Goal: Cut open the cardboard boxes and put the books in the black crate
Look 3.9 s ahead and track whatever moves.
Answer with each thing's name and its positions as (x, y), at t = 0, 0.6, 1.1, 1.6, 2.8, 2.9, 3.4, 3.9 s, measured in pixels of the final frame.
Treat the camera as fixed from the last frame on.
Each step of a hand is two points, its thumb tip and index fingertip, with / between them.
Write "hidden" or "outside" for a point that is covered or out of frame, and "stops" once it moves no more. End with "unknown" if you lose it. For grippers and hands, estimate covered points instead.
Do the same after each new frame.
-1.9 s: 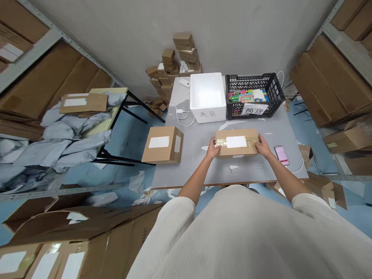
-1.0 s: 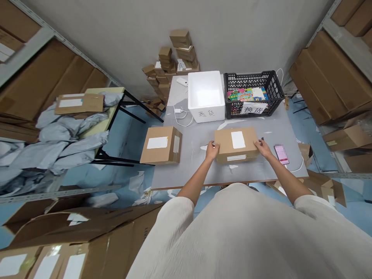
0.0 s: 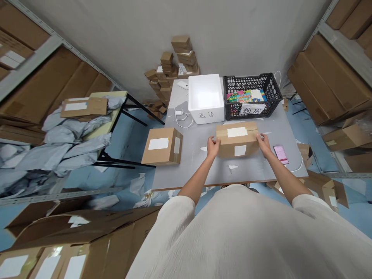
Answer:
long taped cardboard box: (237, 139) (238, 143) (223, 139) (213, 139) (232, 136) (228, 135) (216, 136) (223, 143)
left hand: (219, 139)/(214, 135) (227, 149)/(229, 142) (233, 143)/(230, 134) (202, 144)/(202, 137) (241, 140)/(244, 134) (243, 141)/(243, 133) (206, 137)/(204, 128) (204, 145)/(201, 138)
right hand: (256, 135)/(260, 133) (255, 143)/(255, 141) (237, 137)/(235, 134) (224, 142)/(232, 132) (253, 133)/(248, 130) (249, 132)/(242, 130) (238, 145)/(241, 142) (239, 145)/(243, 137)

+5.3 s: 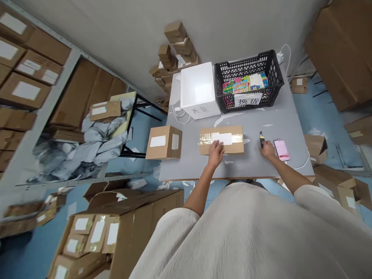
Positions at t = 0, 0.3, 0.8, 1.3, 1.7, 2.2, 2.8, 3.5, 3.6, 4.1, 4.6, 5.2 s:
black and yellow utility knife: (262, 140) (262, 140) (263, 134) (216, 141) (210, 142) (210, 141) (215, 140) (234, 138) (236, 139) (250, 137) (259, 136) (256, 136)
left hand: (222, 150)/(223, 143) (222, 150)/(223, 144) (220, 152)/(222, 146) (207, 155)/(211, 146) (206, 153)/(212, 146) (206, 154)/(212, 146) (207, 153)/(210, 144) (211, 151)/(210, 141) (211, 150)/(209, 141) (211, 149)/(209, 141) (219, 149)/(219, 140) (233, 154)/(232, 141)
right hand: (260, 148)/(260, 144) (259, 148)/(261, 142) (261, 132)/(263, 131) (221, 142)/(220, 139) (215, 142)/(216, 140) (215, 141)/(215, 139) (220, 140)/(221, 139) (238, 138)/(238, 138) (242, 138)/(241, 139) (253, 137)/(252, 138) (263, 137)/(260, 135) (257, 138)/(256, 137)

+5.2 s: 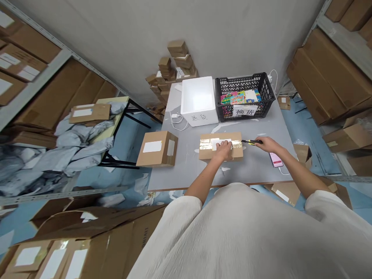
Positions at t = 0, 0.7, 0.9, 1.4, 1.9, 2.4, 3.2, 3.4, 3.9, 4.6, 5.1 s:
black and yellow utility knife: (254, 142) (249, 141) (252, 145) (254, 149) (255, 152) (254, 144) (249, 148) (250, 148) (251, 147) (256, 143) (227, 136)
left hand: (232, 160)/(231, 147) (232, 161)/(232, 147) (232, 162)/(233, 147) (232, 162)/(233, 147) (232, 161)/(232, 146) (229, 145)/(232, 136) (231, 145)/(232, 134) (231, 144)/(232, 134) (231, 143)/(230, 135) (231, 145)/(231, 135) (222, 160)/(222, 148)
right hand: (255, 144)/(254, 143) (250, 143)/(251, 144) (252, 148)/(256, 148) (250, 150)/(253, 153) (252, 152)/(255, 155) (255, 144)/(253, 147) (250, 150)/(248, 145) (250, 151)/(249, 145) (252, 150)/(250, 145) (256, 146)/(256, 141) (228, 139)/(228, 136)

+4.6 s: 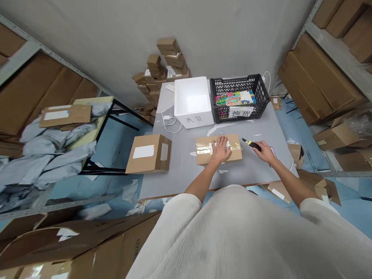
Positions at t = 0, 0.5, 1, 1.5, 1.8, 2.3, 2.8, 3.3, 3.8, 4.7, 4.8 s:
black and yellow utility knife: (253, 145) (224, 139) (236, 142) (241, 140) (242, 138) (243, 151) (248, 149) (240, 147) (243, 149) (249, 150) (248, 153)
left hand: (228, 147)/(228, 137) (219, 163)/(219, 151) (212, 152)/(212, 144) (236, 150)/(227, 138) (232, 159)/(231, 141) (229, 166)/(232, 151) (229, 167)/(230, 152) (229, 167)/(231, 152) (229, 168)/(231, 152) (226, 149)/(228, 139) (227, 151)/(229, 139)
right hand: (254, 148)/(253, 143) (225, 141)/(224, 139) (236, 145)/(238, 144) (239, 143)/(241, 142) (240, 140)/(242, 139) (240, 148)/(241, 150) (248, 151)/(249, 152) (244, 145)/(243, 147) (245, 149)/(246, 150) (251, 151)/(248, 152) (249, 155)/(245, 152)

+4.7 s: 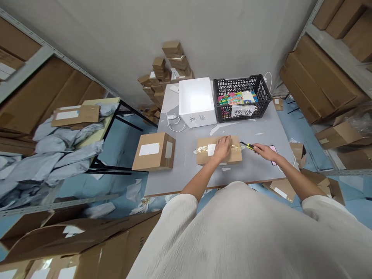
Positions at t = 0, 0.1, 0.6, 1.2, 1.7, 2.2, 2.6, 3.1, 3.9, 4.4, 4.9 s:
long taped cardboard box: (219, 150) (219, 150) (219, 150) (219, 150) (219, 150) (220, 150) (222, 151) (225, 151) (225, 149) (226, 146) (225, 146)
black and yellow utility knife: (251, 147) (250, 150) (248, 150) (248, 150) (252, 145) (241, 146) (246, 144) (248, 141) (250, 140) (249, 138) (229, 142)
left hand: (229, 146)/(231, 136) (230, 148)/(232, 136) (231, 148)/(231, 135) (232, 147)/(232, 136) (230, 148)/(229, 139) (213, 165)/(205, 148) (214, 162)/(205, 146) (211, 148)/(205, 142) (211, 153)/(202, 144) (210, 153)/(205, 142) (211, 155)/(214, 148)
right hand: (253, 147)/(251, 149) (251, 151)/(248, 149) (249, 154)/(247, 148) (249, 153)/(247, 148) (252, 147)/(252, 144) (241, 150)/(241, 147) (243, 145)/(245, 144) (245, 141)/(246, 142) (248, 142)/(250, 142) (247, 139)/(248, 138) (231, 142)/(232, 142)

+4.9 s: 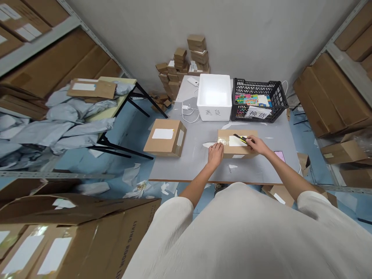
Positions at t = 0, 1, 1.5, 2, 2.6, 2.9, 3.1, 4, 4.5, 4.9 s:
black and yellow utility knife: (242, 139) (229, 137) (237, 139) (257, 139) (271, 140) (269, 142) (266, 141) (262, 143) (264, 145) (271, 148)
left hand: (223, 149)/(226, 144) (223, 150)/(226, 143) (223, 149)/(225, 142) (222, 148)/(224, 142) (238, 151)/(239, 142) (247, 155)/(246, 143) (246, 155)/(246, 142) (246, 157)/(245, 144) (246, 157)/(247, 144) (248, 153)/(248, 140)
right hand: (245, 140)/(245, 140) (232, 139)/(231, 139) (242, 140)/(240, 140) (261, 140)/(260, 140) (275, 142)/(271, 140) (272, 143)/(268, 142) (270, 142)/(267, 142) (263, 145)/(265, 147) (263, 147)/(267, 149) (268, 148)/(271, 151)

